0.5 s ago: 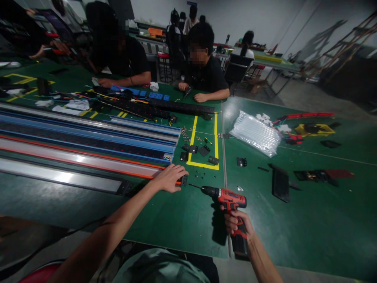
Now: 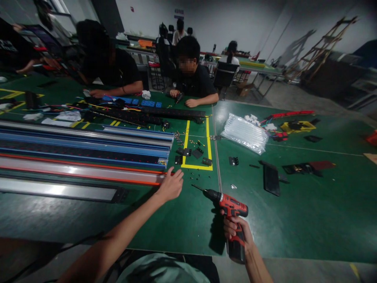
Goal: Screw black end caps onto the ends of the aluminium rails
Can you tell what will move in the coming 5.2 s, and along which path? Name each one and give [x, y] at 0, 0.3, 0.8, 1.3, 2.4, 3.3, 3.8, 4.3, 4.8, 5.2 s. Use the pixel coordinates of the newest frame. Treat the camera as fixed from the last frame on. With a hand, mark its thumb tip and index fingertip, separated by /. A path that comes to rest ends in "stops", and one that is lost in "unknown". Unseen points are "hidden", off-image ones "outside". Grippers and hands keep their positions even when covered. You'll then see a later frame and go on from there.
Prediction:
red and black cordless drill: [233, 209] [234, 213] [233, 227] [213, 237] [210, 250] [223, 244] [238, 231] [230, 216] [224, 210] [224, 208]
small black screw: hidden hidden hidden [166, 206] [160, 221] [188, 202] [207, 186] [190, 182] [180, 184] hidden
left hand: [183, 186]/[183, 184] [178, 185]/[181, 185] [183, 184]/[185, 183] [166, 201]/[167, 200] [162, 220]/[165, 217] [175, 207]/[177, 194] [177, 191]/[183, 175] [175, 188]/[180, 176] stops
right hand: [231, 218]/[225, 213] [231, 223]/[225, 217] [233, 246]/[225, 235] [211, 262]/[205, 252] [212, 269]/[200, 268] [220, 271]/[214, 266] [234, 253]/[229, 242] [226, 234]/[219, 223] [221, 228]/[214, 218] [220, 226]/[213, 217]

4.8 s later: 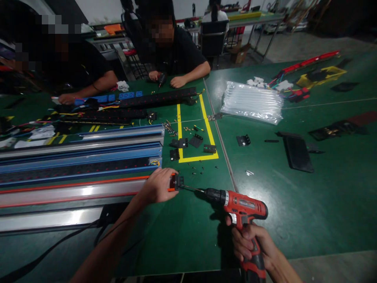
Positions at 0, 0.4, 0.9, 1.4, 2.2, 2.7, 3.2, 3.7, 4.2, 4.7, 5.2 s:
red and black cordless drill: [243, 209] [242, 206] [239, 206] [237, 204] [235, 199] [235, 193] stops
right hand: [244, 235]/[231, 224] [242, 232]/[229, 221] [241, 233]/[228, 222] [238, 231]/[227, 221] [233, 215]/[226, 216] [234, 210]/[228, 210] [234, 210]/[228, 211] [234, 212]/[226, 208] stops

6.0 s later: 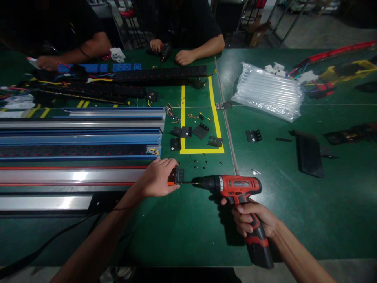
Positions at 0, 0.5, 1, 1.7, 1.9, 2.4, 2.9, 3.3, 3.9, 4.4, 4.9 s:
red and black cordless drill: [239, 190] [240, 190] [238, 189] [237, 189] [238, 189] [238, 188] [236, 191] [237, 198] [237, 227] [262, 252] [260, 253]
left hand: [178, 185]/[178, 169] [180, 188]/[178, 169] [179, 188]/[177, 169] [179, 189]/[180, 173] [179, 188]/[179, 174] [180, 187]/[179, 173] [181, 187]/[179, 173] [180, 187]/[178, 174] [179, 188]/[178, 175] [182, 187]/[182, 166] [196, 169]/[198, 171]
right hand: [240, 212]/[227, 203] [240, 214]/[231, 208] [237, 214]/[229, 206] [236, 209]/[228, 207] [236, 209]/[231, 208] [236, 208]/[232, 208] [235, 209]/[226, 207] [234, 212]/[225, 211] [230, 240]/[221, 233] [253, 263]/[246, 254] [250, 256]/[240, 246]

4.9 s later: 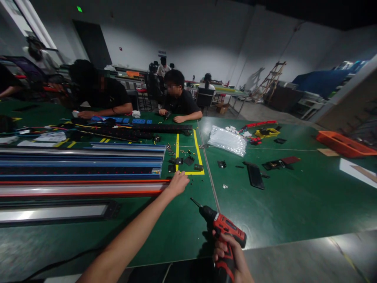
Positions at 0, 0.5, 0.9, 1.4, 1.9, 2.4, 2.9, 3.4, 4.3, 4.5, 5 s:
red and black cordless drill: [227, 230] [228, 233] [222, 242] [206, 251] [207, 250] [209, 250] [218, 238] [222, 202] [214, 191] stops
small black screw: hidden hidden hidden [156, 212] [155, 215] [156, 214] [177, 203] [183, 181] [177, 182] hidden hidden
left hand: [186, 183]/[187, 186] [182, 175]/[183, 176] [165, 201]/[165, 198] [156, 210]/[154, 207] [155, 213]/[155, 211] [160, 215]/[162, 212] [166, 203]/[171, 196] [174, 197]/[176, 176] [171, 197]/[176, 188] [171, 194]/[176, 188] [171, 193]/[174, 189]
right hand: [221, 233]/[216, 233] [222, 241]/[216, 238] [219, 264]/[211, 256] outside/[194, 272] outside/[196, 273] outside/[199, 274] [218, 266]/[208, 257] [219, 215]/[213, 210] [212, 204]/[206, 199] stops

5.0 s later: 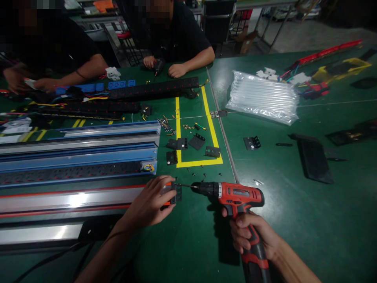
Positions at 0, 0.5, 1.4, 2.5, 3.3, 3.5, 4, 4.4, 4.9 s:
red and black cordless drill: [240, 199] [238, 196] [235, 186] stops
right hand: [238, 225]/[228, 214] [239, 218]/[226, 211] [238, 207]/[231, 203] stops

